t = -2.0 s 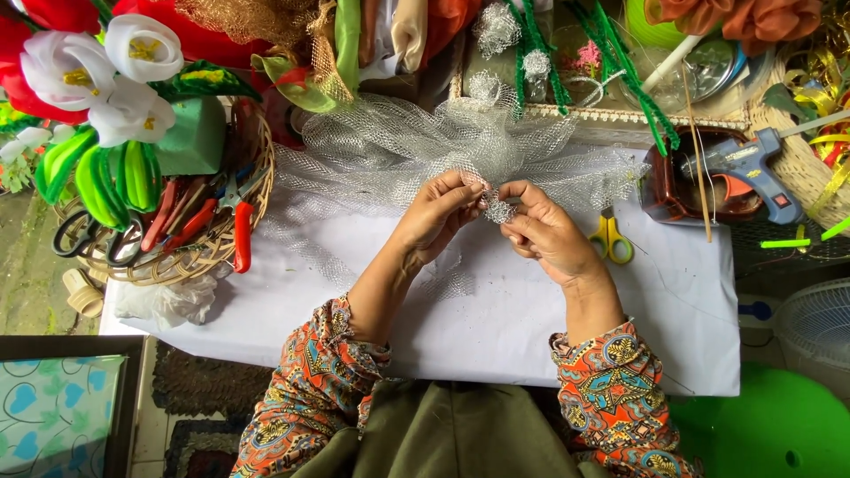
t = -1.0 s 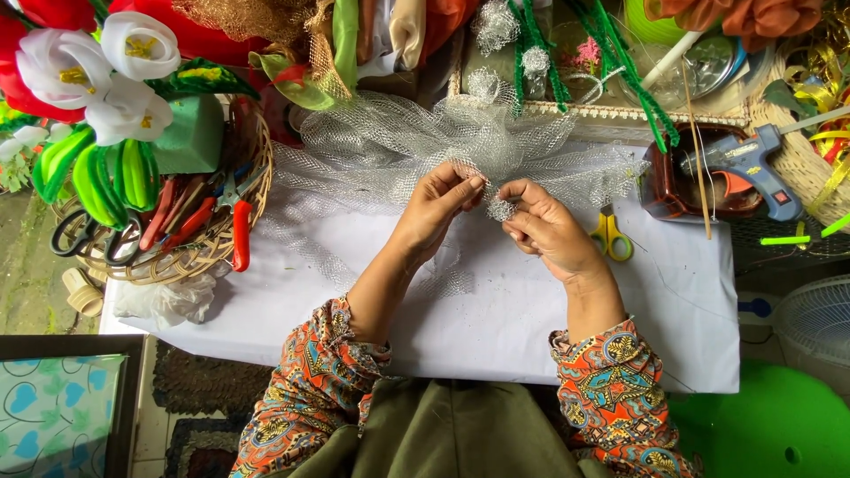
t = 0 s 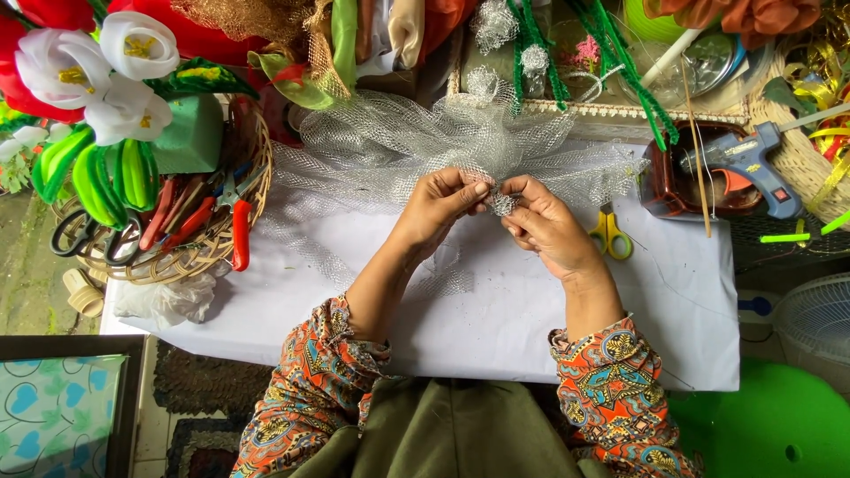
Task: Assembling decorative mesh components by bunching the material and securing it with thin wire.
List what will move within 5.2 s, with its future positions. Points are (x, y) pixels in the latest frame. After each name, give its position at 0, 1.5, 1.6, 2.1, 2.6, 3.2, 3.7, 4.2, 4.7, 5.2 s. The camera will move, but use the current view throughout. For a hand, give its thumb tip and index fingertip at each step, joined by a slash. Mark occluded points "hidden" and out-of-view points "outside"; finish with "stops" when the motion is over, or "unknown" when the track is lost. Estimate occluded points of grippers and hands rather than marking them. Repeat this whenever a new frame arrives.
left hand: (488, 184)/(484, 189) (495, 189)/(484, 203) (497, 189)/(486, 204) (496, 190)/(482, 195) (483, 177)/(480, 191) (485, 178)/(482, 185) (485, 181)/(476, 197) (497, 189)/(486, 200) (487, 186)/(469, 199) (487, 175)/(478, 204)

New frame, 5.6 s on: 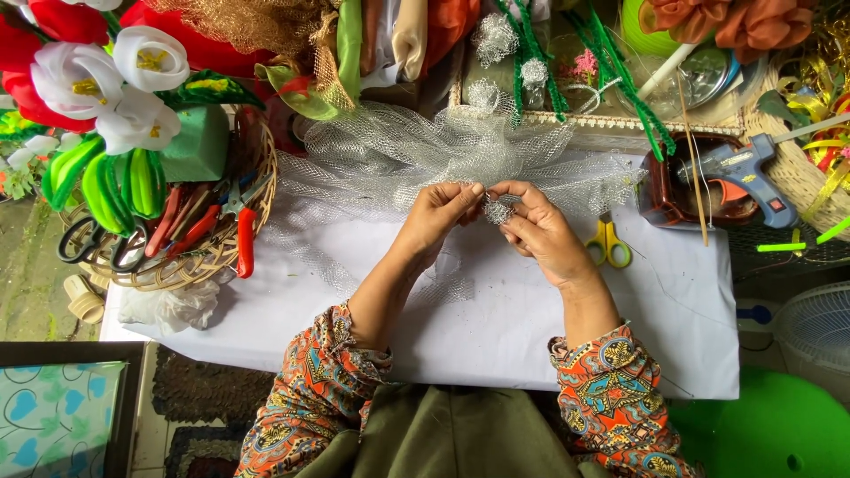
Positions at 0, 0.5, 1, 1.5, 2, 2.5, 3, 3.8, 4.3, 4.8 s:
silver mesh strip bunched on thin wire: (497, 211) (497, 209) (508, 211) (525, 208) (518, 206) (511, 214) (523, 210) (526, 198) (516, 205) (516, 207)
left hand: (485, 184)/(476, 215) (482, 184)/(478, 204) (486, 189)/(489, 203) (509, 177)/(507, 184) (506, 178)/(502, 184) (480, 164)/(506, 177) (425, 131)/(442, 107) (500, 183)/(499, 187) (501, 175)/(497, 187) (498, 173)/(494, 190)
right hand: (505, 222)/(492, 189) (507, 221)/(496, 189) (508, 216)/(499, 185) (528, 216)/(522, 191) (522, 218)/(514, 185) (518, 224)/(510, 202) (532, 220)/(522, 194) (534, 210)/(528, 182) (522, 215)/(513, 190) (522, 219)/(516, 195)

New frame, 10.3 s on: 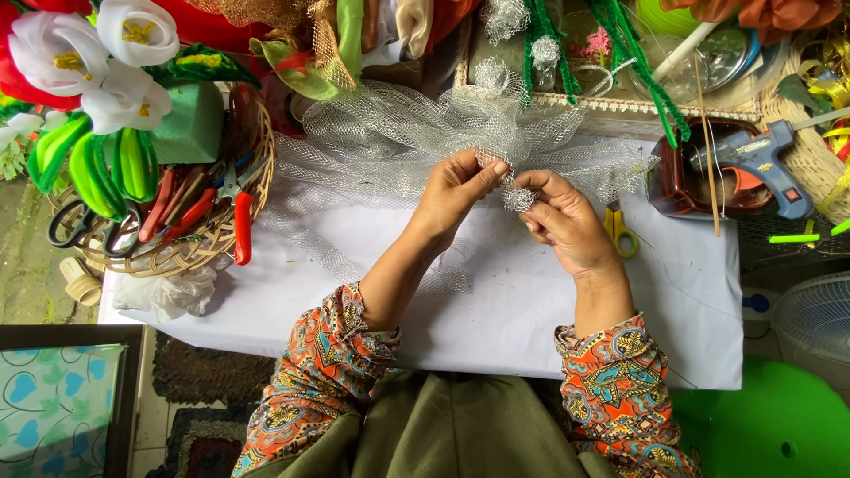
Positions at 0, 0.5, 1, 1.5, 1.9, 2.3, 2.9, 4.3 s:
left hand: (508, 164)/(502, 174) (510, 166)/(505, 174) (513, 167)/(504, 184) (512, 169)/(504, 182) (506, 162)/(502, 176) (509, 165)/(508, 181) (510, 173)/(500, 186) (524, 174)/(513, 180)
right hand: (525, 210)/(517, 186) (527, 205)/(519, 181) (528, 204)/(522, 180) (527, 205)/(521, 183) (528, 204)/(522, 181) (526, 200)/(520, 178) (527, 198)/(523, 178) (528, 203)/(521, 165)

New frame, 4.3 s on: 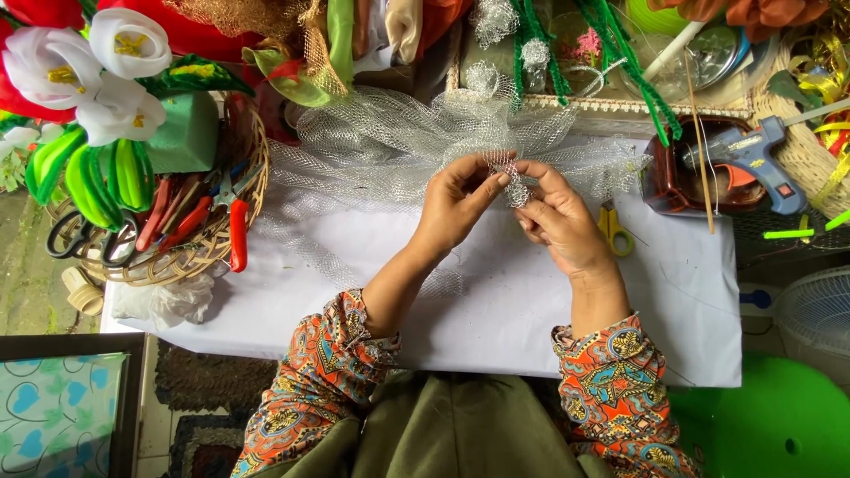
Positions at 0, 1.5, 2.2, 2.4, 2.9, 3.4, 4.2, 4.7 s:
left hand: (516, 175)/(505, 181) (499, 167)/(501, 179) (506, 170)/(509, 174) (498, 169)/(502, 176) (498, 166)/(499, 177) (493, 166)/(494, 175) (497, 168)/(492, 180) (507, 170)/(496, 186)
right hand: (520, 204)/(513, 166) (520, 201)/(514, 178) (519, 197)/(514, 174) (518, 202)/(512, 177) (519, 200)/(512, 178) (514, 204)/(508, 183) (519, 198)/(511, 165) (516, 200)/(510, 169)

